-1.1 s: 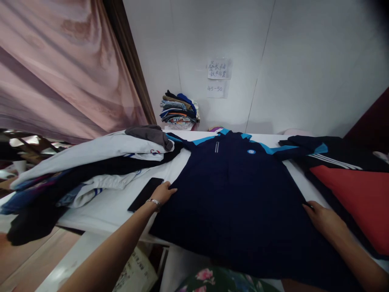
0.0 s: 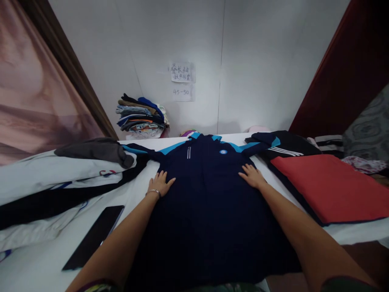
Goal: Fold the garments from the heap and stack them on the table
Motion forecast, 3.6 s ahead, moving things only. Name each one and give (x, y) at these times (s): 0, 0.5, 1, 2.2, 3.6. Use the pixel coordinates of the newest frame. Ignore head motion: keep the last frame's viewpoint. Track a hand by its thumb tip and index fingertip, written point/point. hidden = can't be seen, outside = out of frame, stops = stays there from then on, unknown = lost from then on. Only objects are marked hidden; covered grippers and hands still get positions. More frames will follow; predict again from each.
navy jacket with light blue panels: (208, 199) (208, 199) (208, 199) (209, 181) (215, 187)
left hand: (175, 179)/(168, 172) (174, 179)/(165, 173) (180, 169)/(173, 163) (186, 169)/(180, 163) (206, 163)/(207, 165)
right hand: (238, 175)/(240, 168) (217, 168)/(219, 160) (239, 160)/(242, 156) (255, 138)/(255, 135) (254, 151)/(246, 149)

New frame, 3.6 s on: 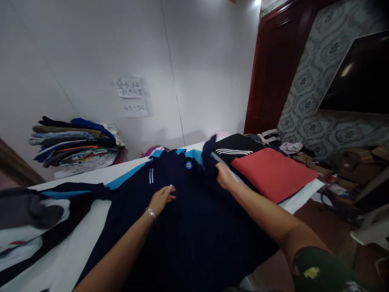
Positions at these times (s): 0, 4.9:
navy jacket with light blue panels: (179, 213) (167, 219)
left hand: (170, 185)/(173, 187) (162, 183)/(163, 187)

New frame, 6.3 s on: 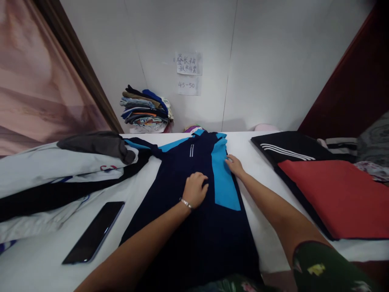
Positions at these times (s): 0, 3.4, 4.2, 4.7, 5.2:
navy jacket with light blue panels: (198, 199) (201, 160) (199, 183) (196, 183) (195, 182)
left hand: (207, 186)/(208, 181) (127, 169)/(131, 168) (101, 233)/(124, 219) (154, 194)/(156, 188) (153, 187)/(152, 189)
right hand: (224, 160)/(224, 156) (270, 165)/(272, 160) (280, 205)/(286, 209) (247, 181)/(244, 176) (258, 197)/(255, 195)

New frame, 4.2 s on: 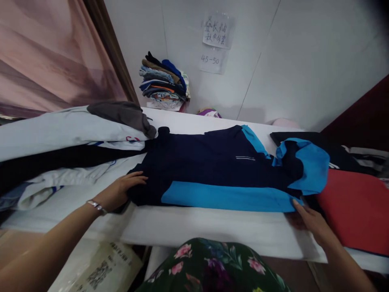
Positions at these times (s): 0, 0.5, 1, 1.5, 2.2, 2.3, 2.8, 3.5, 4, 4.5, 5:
navy jacket with light blue panels: (214, 169) (210, 167) (209, 166) (208, 167) (205, 165) (205, 164) (209, 164) (208, 163) (209, 165) (209, 164) (206, 162)
left hand: (128, 193)/(145, 186) (171, 170)/(172, 164) (170, 163)/(168, 165) (166, 161)/(163, 164) (202, 209)/(208, 194) (203, 209)/(211, 194) (206, 192)/(206, 185) (196, 173)/(203, 172) (182, 184)/(190, 183) (206, 180)/(204, 177) (234, 168)/(225, 168)
right hand: (288, 203)/(293, 208) (262, 175)/(259, 170) (269, 192)/(266, 189) (258, 180)/(256, 175) (300, 206)/(293, 193) (296, 208)/(291, 192) (292, 196)/(287, 192) (283, 190)/(282, 182) (288, 200)/(283, 183) (277, 199)/(268, 181) (278, 197)/(274, 180)

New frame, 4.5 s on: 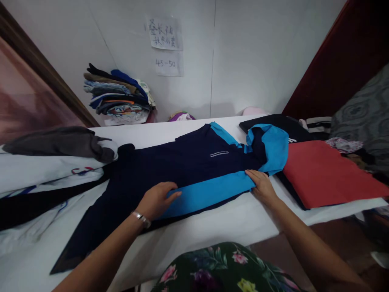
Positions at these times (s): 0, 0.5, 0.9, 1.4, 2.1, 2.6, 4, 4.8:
left hand: (180, 191)/(179, 188) (210, 168)/(203, 170) (204, 158)/(201, 161) (200, 163)/(199, 164) (130, 189)/(126, 188) (126, 187)/(121, 192) (154, 191)/(147, 183) (135, 196)/(133, 190)
right hand: (255, 185)/(244, 171) (254, 183)/(247, 169) (252, 183)/(247, 166) (249, 176)/(242, 166) (243, 184)/(234, 176) (236, 187)/(227, 178) (226, 183)/(221, 170) (224, 190)/(217, 178)

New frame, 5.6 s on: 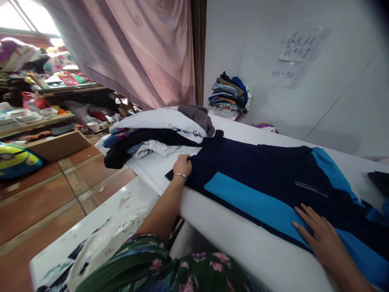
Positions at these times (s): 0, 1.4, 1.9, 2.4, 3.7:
left hand: (190, 159)/(191, 156) (218, 173)/(214, 163) (215, 170)/(211, 160) (213, 170)/(212, 162) (211, 171)/(210, 163)

